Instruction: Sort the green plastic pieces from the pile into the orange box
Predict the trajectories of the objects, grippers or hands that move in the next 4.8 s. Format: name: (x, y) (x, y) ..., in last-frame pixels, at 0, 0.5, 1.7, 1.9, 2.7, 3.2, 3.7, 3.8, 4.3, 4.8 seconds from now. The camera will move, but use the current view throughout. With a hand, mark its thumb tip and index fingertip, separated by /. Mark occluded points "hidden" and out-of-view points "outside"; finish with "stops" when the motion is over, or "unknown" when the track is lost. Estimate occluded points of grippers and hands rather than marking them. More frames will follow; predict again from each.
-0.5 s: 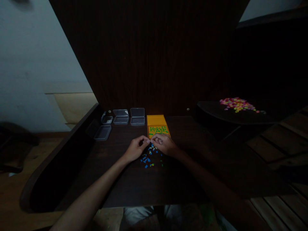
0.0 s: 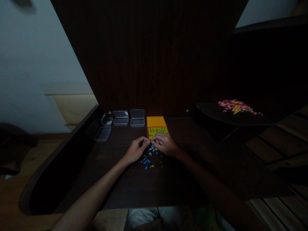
small green plastic piece: (150, 141) (155, 134) hidden hidden hidden hidden hidden hidden hidden hidden
left hand: (150, 142)/(150, 144) (148, 143)/(150, 145) (148, 144)/(150, 145) (148, 144)/(150, 145) (151, 153)/(154, 154) (152, 163)/(154, 164) (153, 168)/(153, 167) (152, 167)/(153, 167) (151, 166)/(153, 166) (153, 163)/(155, 165)
right hand: (153, 142)/(151, 143) (156, 133)/(155, 135) (156, 134)/(152, 135) (158, 133)/(155, 134) (164, 169)/(162, 167) (165, 168)/(164, 169) (169, 171)/(169, 172) (169, 171)/(169, 171) (170, 170)/(168, 169) (171, 166)/(169, 167)

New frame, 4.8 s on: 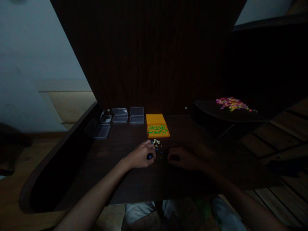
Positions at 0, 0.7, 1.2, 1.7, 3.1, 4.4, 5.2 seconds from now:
small green plastic piece: hidden hidden hidden hidden (157, 149) (153, 133) hidden
left hand: (153, 159)/(155, 161) (161, 157)/(160, 158) (161, 158)/(160, 158) (161, 159)/(162, 159) (152, 159)/(157, 155) (144, 141)/(149, 139) (145, 141)/(148, 140)
right hand: (170, 162)/(169, 163) (170, 160)/(169, 161) (170, 160)/(169, 160) (160, 136)/(159, 138) (161, 151)/(160, 153) (153, 133)/(152, 134) (154, 134)/(152, 136)

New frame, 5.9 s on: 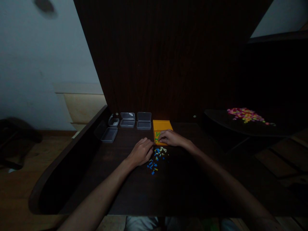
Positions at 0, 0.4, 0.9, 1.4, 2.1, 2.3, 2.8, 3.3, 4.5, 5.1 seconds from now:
left hand: (152, 148)/(155, 148) (152, 148)/(155, 148) (152, 148)/(154, 148) (152, 149)/(153, 149) (152, 149)/(153, 150) (151, 149)/(153, 150) (150, 148)/(151, 149) (147, 148)/(150, 148) (147, 160)/(153, 153) (145, 154)/(153, 146)
right hand: (160, 141)/(158, 142) (163, 141)/(157, 140) (163, 138)/(159, 138) (164, 139)/(160, 139) (163, 139)/(156, 139) (163, 139)/(155, 139) (168, 138)/(161, 136) (173, 152)/(166, 153) (171, 157)/(162, 152) (171, 152)/(164, 150)

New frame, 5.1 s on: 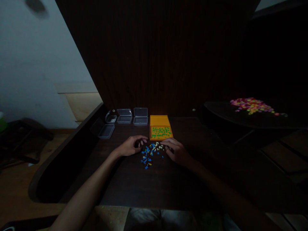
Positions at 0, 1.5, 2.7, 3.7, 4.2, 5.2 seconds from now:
pile of blue and yellow plastic pieces: (152, 153) (152, 155) (162, 156) (162, 157) (157, 158) (157, 158)
left hand: (140, 149)/(148, 141) (146, 148)/(153, 148) (165, 179)/(169, 152) (167, 168)/(172, 147) (149, 139)/(152, 138) (151, 145)/(153, 141)
right hand: (166, 147)/(159, 145) (159, 150)/(152, 143) (169, 140)/(163, 144) (171, 139)/(167, 147) (182, 132)/(176, 134) (170, 125)/(169, 127)

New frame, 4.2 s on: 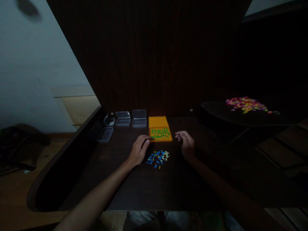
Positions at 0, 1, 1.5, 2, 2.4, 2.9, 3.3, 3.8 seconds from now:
left hand: (148, 141)/(152, 140) (151, 147)/(153, 143) (153, 155)/(156, 155) (153, 155)/(156, 154) (153, 154)/(154, 155) (151, 153)/(153, 154) (149, 152)/(152, 154) (150, 151)/(152, 153)
right hand: (181, 133)/(175, 135) (169, 126)/(168, 128) (173, 126)/(170, 127) (173, 126)/(171, 127) (157, 152)/(156, 154) (157, 154)/(155, 154) (156, 156)/(153, 156) (157, 155)/(152, 155)

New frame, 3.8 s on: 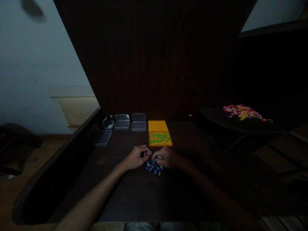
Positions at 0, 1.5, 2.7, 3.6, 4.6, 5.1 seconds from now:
left hand: (149, 156)/(152, 157) (149, 154)/(151, 156) (148, 154)/(151, 156) (148, 154)/(152, 155) (148, 148)/(150, 146) (148, 146)/(151, 146)
right hand: (156, 160)/(151, 160) (153, 159)/(152, 160) (153, 163)/(152, 161) (163, 143)/(162, 144) (168, 128)/(167, 130) (167, 130)/(168, 127)

